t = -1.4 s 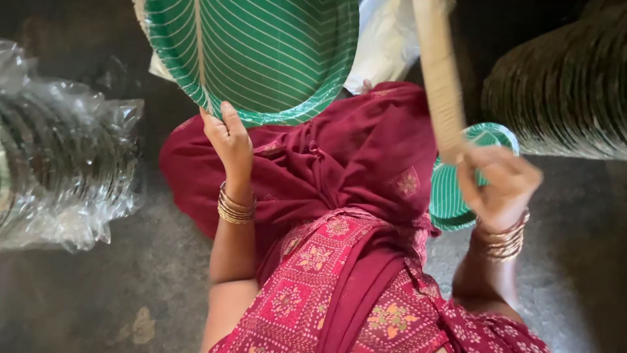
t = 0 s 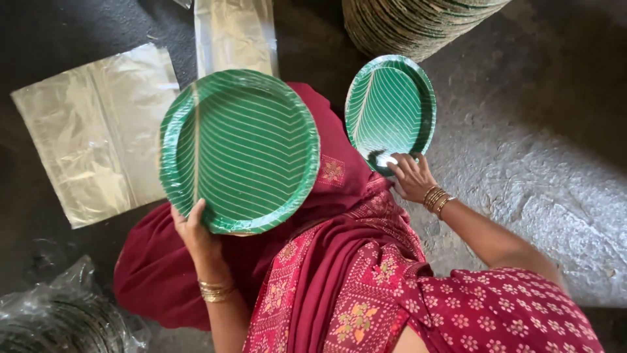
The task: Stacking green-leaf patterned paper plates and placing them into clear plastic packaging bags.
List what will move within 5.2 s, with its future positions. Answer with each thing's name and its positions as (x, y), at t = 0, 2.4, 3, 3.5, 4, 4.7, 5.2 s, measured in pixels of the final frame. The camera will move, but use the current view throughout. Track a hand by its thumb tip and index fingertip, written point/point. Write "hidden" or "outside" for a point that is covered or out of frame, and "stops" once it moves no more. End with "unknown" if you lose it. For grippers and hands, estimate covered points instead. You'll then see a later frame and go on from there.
stack of green leaf-pattern paper plates: (239, 151) (278, 158) (278, 160) (275, 162) (276, 160) (284, 150) (300, 134)
left hand: (202, 201)/(185, 187) (242, 211)/(214, 188) (241, 211)/(215, 189) (239, 211)/(212, 187) (241, 211)/(211, 187) (244, 194)/(217, 173) (244, 185)/(243, 153)

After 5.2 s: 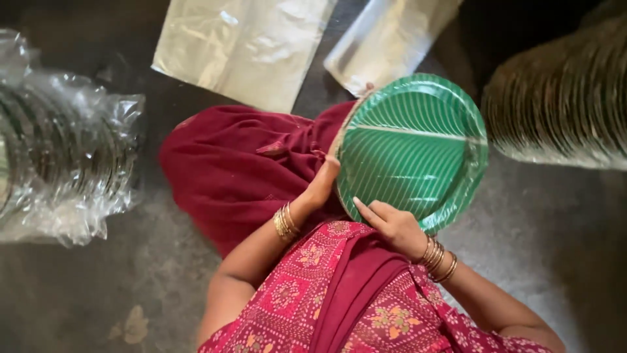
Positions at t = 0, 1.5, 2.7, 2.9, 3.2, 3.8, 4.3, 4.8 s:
stack of green leaf-pattern paper plates: (409, 155) (412, 166) (436, 161) stops
clear plastic bag: (243, 44) (234, 45) (364, 111) (360, 122) (371, 132) (380, 138) (346, 133) (323, 155)
left hand: (335, 159)/(345, 131) (259, 63)/(256, 67) (336, 184)/(330, 184) (340, 200)/(335, 203) (336, 197)/(331, 198) (375, 203)/(363, 166) (233, 115)/(236, 117) unknown
right hand: (375, 226)/(356, 199) (363, 232)/(350, 205) (430, 164)/(368, 164) (419, 149)/(381, 144) (402, 167)/(390, 160) (389, 169)/(378, 168) (433, 156)/(420, 158) (421, 157)/(413, 160)

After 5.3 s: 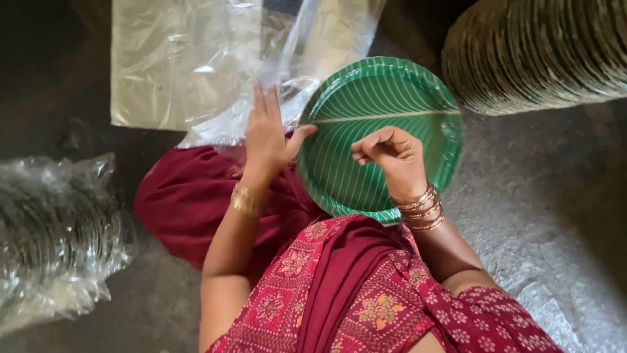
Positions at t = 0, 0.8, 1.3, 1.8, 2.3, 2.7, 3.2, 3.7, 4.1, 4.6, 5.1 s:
stack of green leaf-pattern paper plates: (379, 137) (379, 137) (379, 137) (379, 137) (379, 137) (379, 137) (379, 137) (379, 137) (379, 137) (379, 137) (326, 136)
clear plastic bag: hidden hidden (317, 114) (299, 120) (302, 118) (320, 123) (335, 131) (331, 92) (310, 37) (339, 54) (315, 85)
clear plastic bag: (230, 93) (224, 70) stops
left hand: (310, 125)/(274, 87) (258, 91)/(262, 80) (315, 173)/(330, 153) (303, 184)/(321, 166) (301, 173)/(306, 149) (347, 174)/(342, 150) (300, 136)/(294, 136) (298, 102)/(275, 93) (237, 37)/outside (290, 78)/(297, 57) (262, 129)/(267, 124)
right hand: (368, 147)/(369, 146) (373, 152)/(374, 148) (395, 158)/(351, 131) (370, 144)/(359, 132) (367, 150)/(362, 145) (353, 167)/(359, 172) (384, 139)/(405, 135) (366, 117)/(340, 90) (421, 55)/(389, 30) (447, 58)/(413, 44) (408, 107)/(401, 91)

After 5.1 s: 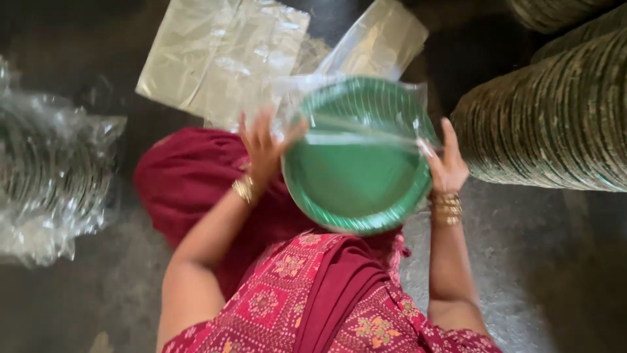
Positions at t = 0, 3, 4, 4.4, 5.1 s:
stack of green leaf-pattern paper plates: hidden outside (374, 96) (392, 104) (389, 119)
left hand: (291, 133)/(300, 129) (147, 162)/(143, 160) (387, 208)/(377, 121) (371, 216)/(380, 139) (366, 182)/(367, 137)
right hand: (430, 152)/(428, 136) outside (404, 173)/(403, 157) (372, 172)/(370, 155) (366, 174)/(367, 156)

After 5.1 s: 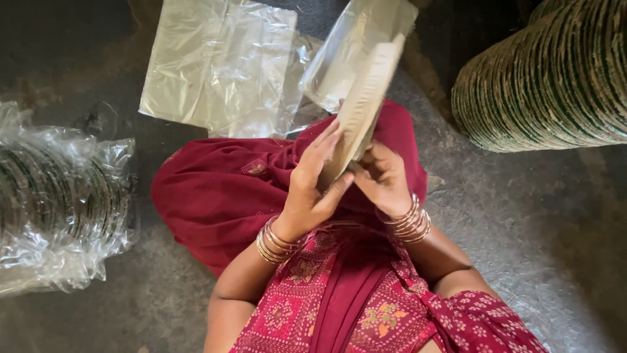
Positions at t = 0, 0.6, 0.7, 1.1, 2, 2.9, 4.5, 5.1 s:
stack of green leaf-pattern paper plates: (362, 110) (376, 133) (378, 142) (360, 155) (333, 136) (442, 129) (301, 43) (270, 112)
small stack of green paper plates: hidden hidden hidden hidden hidden (463, 145) (436, 135) (471, 205)
left hand: (349, 177)/(341, 133) (107, 167)/(68, 178) (170, 143)/(145, 128) (306, 164)/(281, 139) (281, 169)/(281, 144) (409, 194)/(400, 161) (258, 104)/(246, 95) (236, 152)/(183, 128)
right hand: (352, 167)/(350, 150) (387, 210)/(368, 195) (384, 218)/(372, 207) (533, 138)/(532, 129) unknown

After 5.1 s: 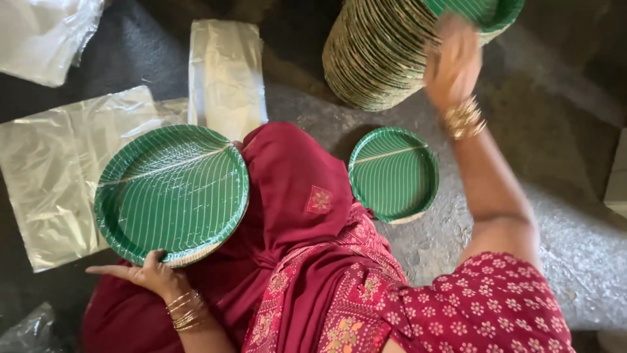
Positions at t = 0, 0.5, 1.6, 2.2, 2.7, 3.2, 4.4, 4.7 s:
clear plastic bag: (137, 123) (137, 123) (137, 123) (137, 123) (137, 123) (132, 187) (229, 180) (244, 194)
stack of green leaf-pattern paper plates: (171, 194) (180, 198) (179, 199) (271, 185) (291, 162) (290, 183) (294, 169) (294, 169)
small bunch of green paper plates: (478, 12) hidden outside (437, 10) hidden hidden hidden hidden
left hand: (159, 252)/(89, 264) (166, 250)/(111, 257) (164, 250)/(118, 253) (224, 225)/(199, 205) (220, 218)/(225, 186) (193, 184)/(176, 182) (214, 251)/(212, 260) (215, 261)/(212, 268)

